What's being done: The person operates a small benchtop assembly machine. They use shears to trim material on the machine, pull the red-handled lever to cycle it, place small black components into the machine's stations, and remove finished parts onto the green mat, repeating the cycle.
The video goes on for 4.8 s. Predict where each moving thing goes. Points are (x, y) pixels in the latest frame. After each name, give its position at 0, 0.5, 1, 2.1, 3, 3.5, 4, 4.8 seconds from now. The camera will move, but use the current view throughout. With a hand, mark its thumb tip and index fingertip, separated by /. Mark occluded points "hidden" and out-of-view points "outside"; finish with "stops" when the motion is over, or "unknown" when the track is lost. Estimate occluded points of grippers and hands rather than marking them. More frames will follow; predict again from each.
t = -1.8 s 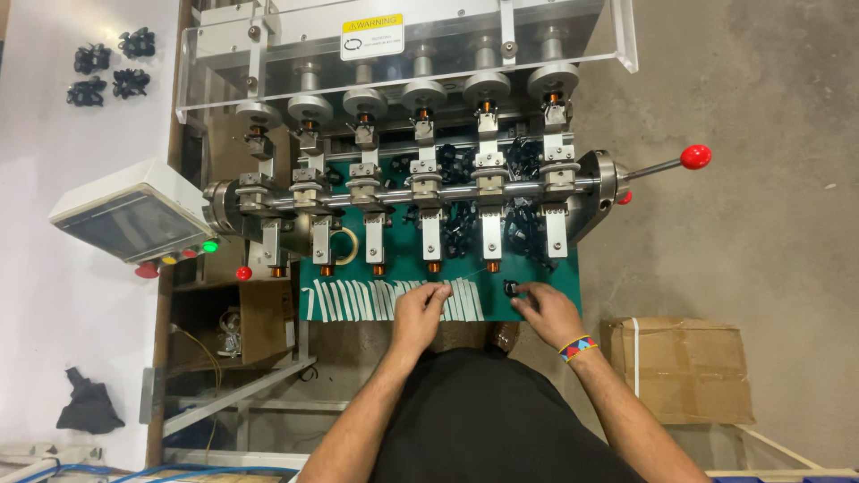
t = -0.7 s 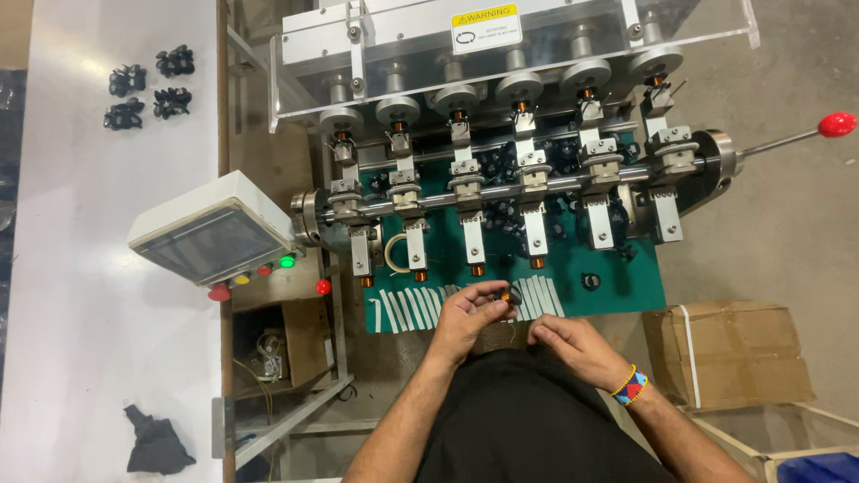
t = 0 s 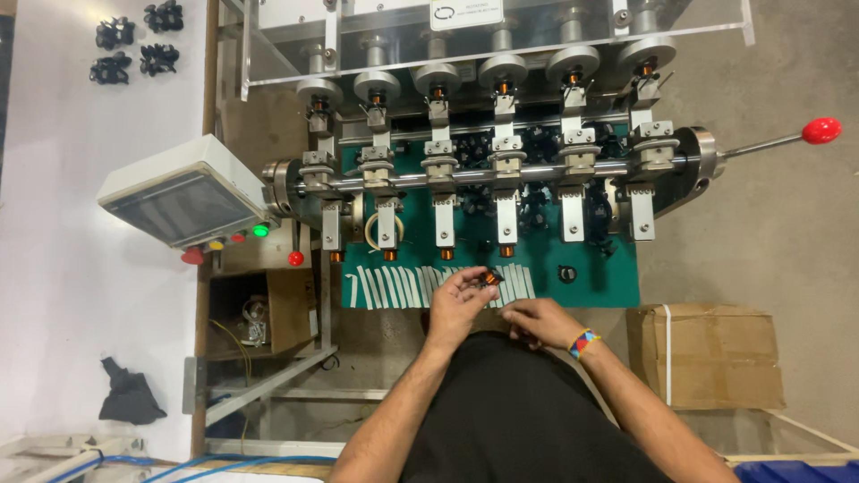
black bobbin with copper winding: (490, 278) (486, 302) (496, 297) (497, 299) (583, 285) stops
black bobbin with copper winding: (507, 251) (507, 251) (507, 251) (507, 251) (507, 251) (497, 315) (472, 309) (517, 277)
white tape strip: (529, 282) (529, 282) (514, 326) (491, 301) hidden hidden hidden hidden
left hand: (491, 290)/(485, 270) (496, 315)/(484, 289) (500, 307)/(503, 281) (502, 312)/(504, 284) (532, 270)/(537, 281) (487, 330)/(495, 299) (472, 315)/(485, 295) (514, 289)/(509, 265)
right hand: (503, 311)/(501, 310) (516, 289)/(515, 287) (516, 305)/(521, 285) (509, 299)/(504, 286) (517, 258)/(505, 248) (509, 299)/(512, 330) (504, 311)/(500, 323) (516, 316)/(519, 324)

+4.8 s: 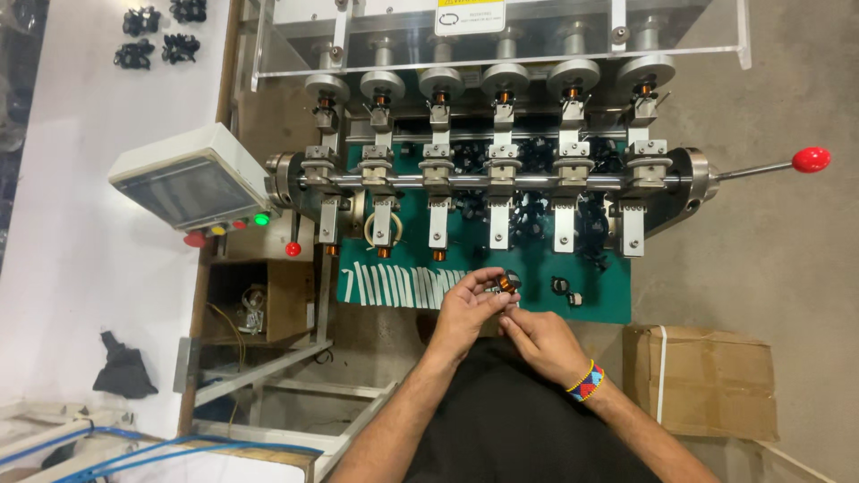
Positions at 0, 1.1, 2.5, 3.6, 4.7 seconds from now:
black bobbin with copper winding: (506, 283) (463, 293) (510, 299) (569, 262) (569, 262)
black bobbin with copper winding: (439, 255) (439, 255) (439, 255) (439, 255) (473, 311)
white tape strip: hidden (479, 329) (507, 301) hidden hidden
left hand: (504, 295)/(501, 272) (468, 311)/(470, 276) (513, 315)/(503, 272) (454, 259)/(459, 263) (471, 323)/(480, 300)
right hand: (503, 322)/(506, 330) (472, 293)/(475, 278) (525, 315)/(520, 295) (451, 256)/(445, 251) (491, 299)/(492, 301)

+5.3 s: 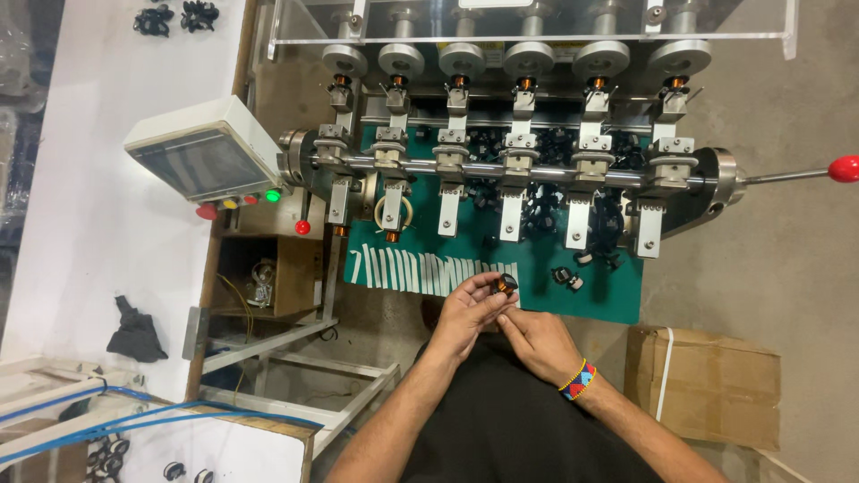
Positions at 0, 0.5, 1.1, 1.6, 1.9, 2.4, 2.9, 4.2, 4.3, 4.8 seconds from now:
black bobbin with copper winding: (505, 284) (463, 289) (470, 282) (482, 288) (477, 287) (499, 301) (537, 300) (541, 277) stops
black bobbin with copper winding: (392, 236) (392, 236) (392, 236) (392, 236) (392, 236) (392, 236) (389, 232) (430, 280) (431, 263) (484, 270)
white tape strip: hidden (517, 286) (480, 317) (485, 289) hidden hidden hidden hidden hidden hidden
left hand: (501, 297)/(500, 278) (468, 302)/(464, 278) (471, 304)/(483, 276) (472, 287)/(485, 280) (492, 299)/(501, 268) (507, 309)/(505, 281) (428, 237)/(408, 230) (438, 295)/(448, 268) (445, 280)/(452, 252) (487, 287)/(488, 263)
right hand: (500, 320)/(501, 327) (511, 260)/(510, 250) (483, 290)/(489, 275) (503, 301)/(501, 296) (520, 280)/(521, 274) (514, 305)/(511, 293) (537, 298)/(538, 284) (465, 274)/(453, 307) (466, 290)/(455, 307) (501, 286)/(507, 291)

